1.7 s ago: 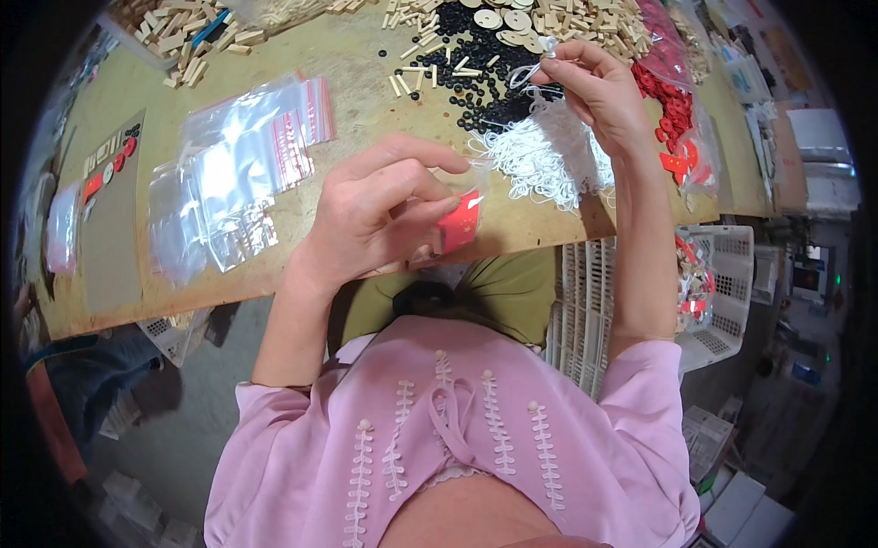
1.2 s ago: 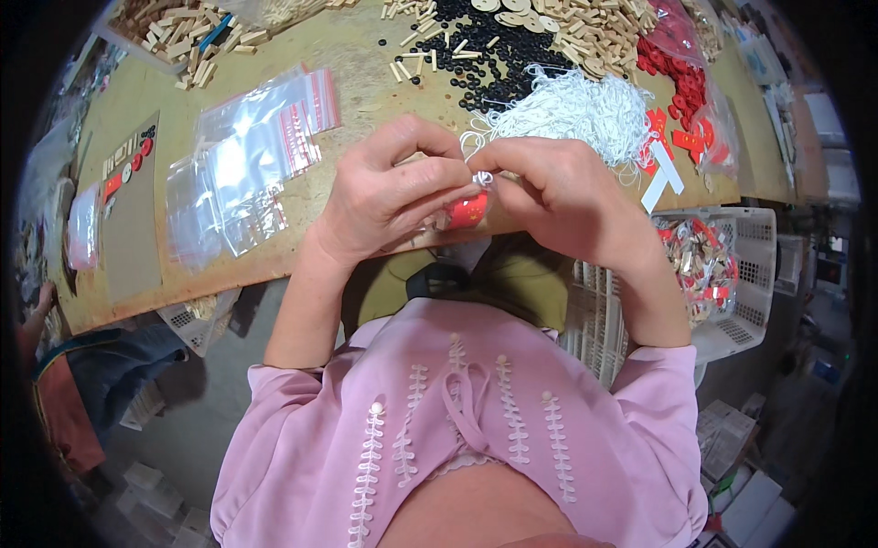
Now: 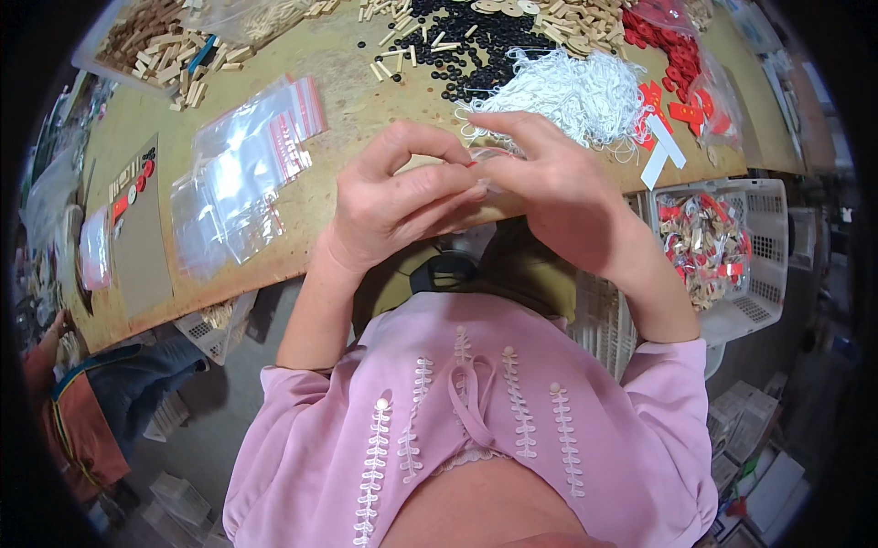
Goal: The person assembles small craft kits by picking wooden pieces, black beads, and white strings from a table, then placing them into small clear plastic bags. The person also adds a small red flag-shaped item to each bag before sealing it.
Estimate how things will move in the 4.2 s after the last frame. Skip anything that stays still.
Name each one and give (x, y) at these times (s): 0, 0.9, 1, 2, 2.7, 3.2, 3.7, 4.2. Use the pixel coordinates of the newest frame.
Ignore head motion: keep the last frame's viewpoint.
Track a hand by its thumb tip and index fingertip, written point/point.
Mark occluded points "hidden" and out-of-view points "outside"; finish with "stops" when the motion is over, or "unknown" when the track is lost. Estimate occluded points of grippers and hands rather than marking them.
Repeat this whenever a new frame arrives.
clear bag of kit parts with red flag: (469, 196) (468, 196) (468, 195) (477, 180) (466, 212) (524, 245) hidden hidden
left hand: (474, 190)/(471, 176) (466, 191)/(469, 177) (463, 190)/(466, 176) (474, 168)/(467, 152) (453, 162)/(452, 152) (482, 238)/(487, 231) (289, 163)/(270, 167) (257, 178)/(255, 172)
right hand: (517, 179)/(484, 162) (496, 179)/(468, 159) (499, 173)/(471, 149) (497, 143)/(482, 135) (480, 170)/(471, 152) (545, 222)/(537, 211) (749, 250)/(752, 234) (455, 174)/(438, 168)

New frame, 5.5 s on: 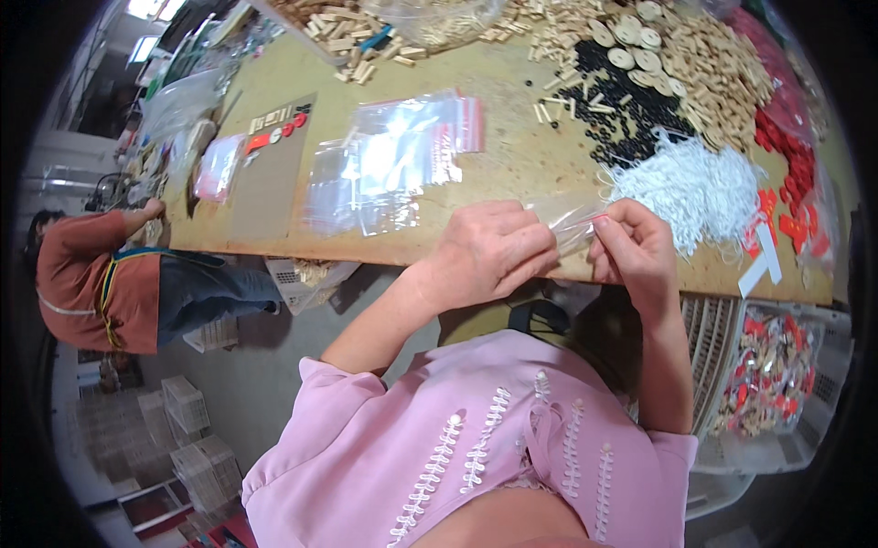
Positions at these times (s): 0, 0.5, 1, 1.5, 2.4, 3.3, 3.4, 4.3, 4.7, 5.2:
small clear zip bag: (565, 227) (501, 234) (527, 220) (531, 209) (546, 188) (567, 207) (563, 203) (565, 220) (570, 225) (567, 210)
small wooden blocks: hidden hidden hidden (402, 69) (554, 192) (560, 230) (554, 224) (549, 235) (554, 238) (563, 252)
thin wooden sticks: hidden hidden hidden hidden hidden (504, 55) (538, 86) (572, 210) (579, 216) hidden
short wooden dowels: hidden hidden hidden hidden hidden hidden hidden (541, 109) (555, 105) (583, 180)
left hand: (547, 255)/(534, 249) (443, 131)/(454, 116) (409, 73)/(401, 66) (411, 73)/(406, 68) (530, 124)/(530, 108) (503, 58)/(501, 62) (531, 86)/(537, 84) (539, 115)/(533, 108) (547, 111)/(542, 102) (572, 179)/(569, 168)
right hand: (601, 211)/(598, 226) (546, 243)/(533, 237) (567, 238)/(559, 229) (566, 228)/(563, 222) (570, 221)/(566, 203) (592, 219)/(597, 211) (586, 216)/(586, 204) (595, 234)/(591, 223) (599, 237)/(597, 227) (593, 220)/(589, 212)

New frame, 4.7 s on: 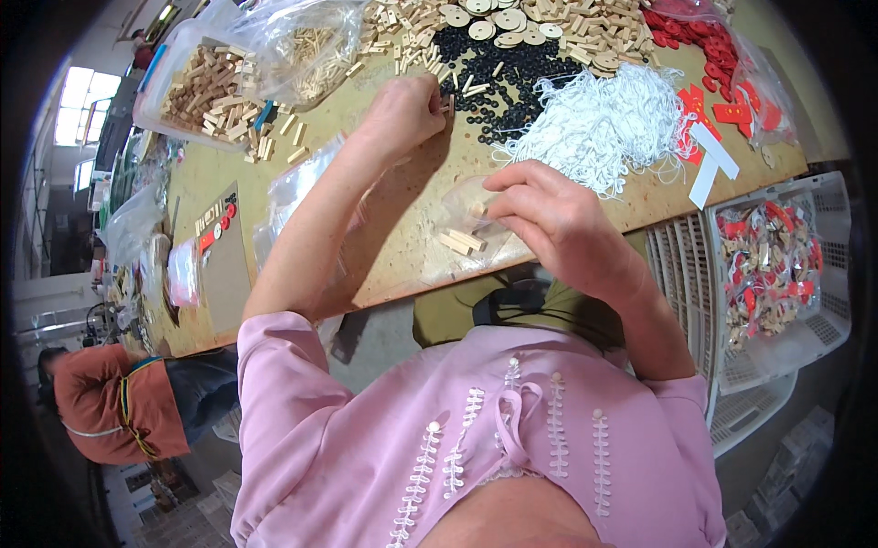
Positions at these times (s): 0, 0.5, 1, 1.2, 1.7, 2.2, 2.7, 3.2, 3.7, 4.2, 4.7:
small clear zip bag: (472, 222) (458, 211) (485, 236) (494, 235) (491, 238) (483, 232) (477, 227) (476, 227) (476, 198) (479, 192) (481, 185)
small wooden blocks: (461, 241) (473, 251) (485, 261) (493, 260) (487, 265) (482, 262) (475, 256) (474, 256) (477, 226) (476, 213) (476, 201)
short wooden dowels: (442, 104) (463, 176) (491, 232) (499, 232) (494, 235) (490, 231) (482, 225) (483, 226) (482, 203) hidden hidden
handful of black beads: hidden hidden hidden hidden hidden (449, 112) (451, 121) (450, 123) (398, 117) (432, 147) (470, 184)
left hand: (436, 114)/(428, 107) (452, 180)/(444, 171) (504, 124)/(490, 91) (524, 110)/(512, 70) (507, 80)/(508, 79) (422, 84)/(473, 67) (432, 104)/(475, 77) (440, 111)/(478, 78) (360, 90)/(389, 86) (343, 111)/(443, 96) (406, 95)/(406, 85)
right hand: (507, 220)/(499, 213) (489, 209)/(480, 204) (525, 243)/(514, 234) (530, 238)/(519, 229) (527, 234)/(519, 226) (522, 218)/(516, 213) (520, 211)/(514, 207) (519, 212)/(513, 208) (517, 199)/(511, 190) (466, 207)/(460, 191) (518, 206)/(512, 195)

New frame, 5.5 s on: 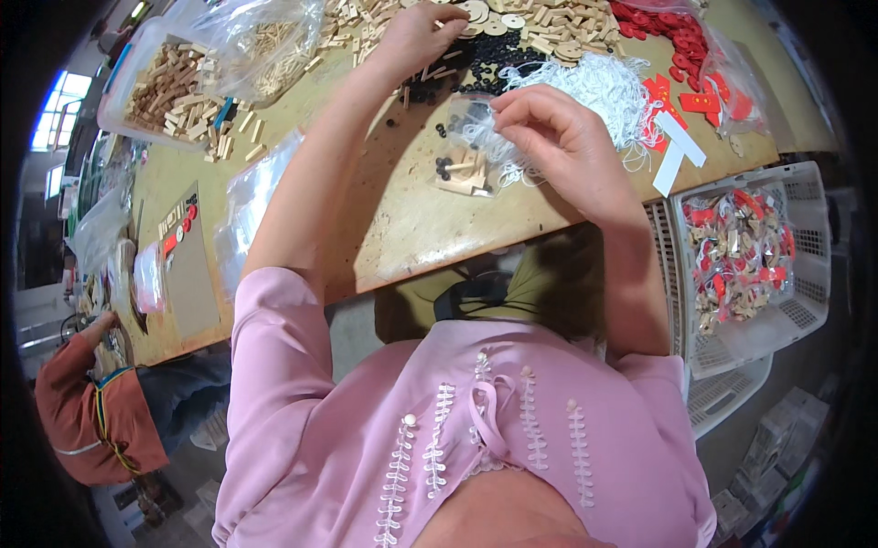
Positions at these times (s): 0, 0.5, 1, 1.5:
small clear zip bag: (466, 151) (485, 154) (490, 156) (482, 163)
small wooden blocks: (462, 185) (475, 189) (480, 192) (470, 199)
short wooden dowels: (466, 164) (483, 170) (489, 172) (481, 177)
handful of black beads: (444, 169) (458, 173) (463, 174) (455, 181)
left hand: (461, 27)/(458, 18) (464, 41)/(454, 36) (459, 33)/(460, 30) (456, 52)/(445, 34)
right hand: (507, 133)/(505, 131) (519, 141)/(514, 140) (524, 145)/(521, 143) (520, 149)/(514, 146)

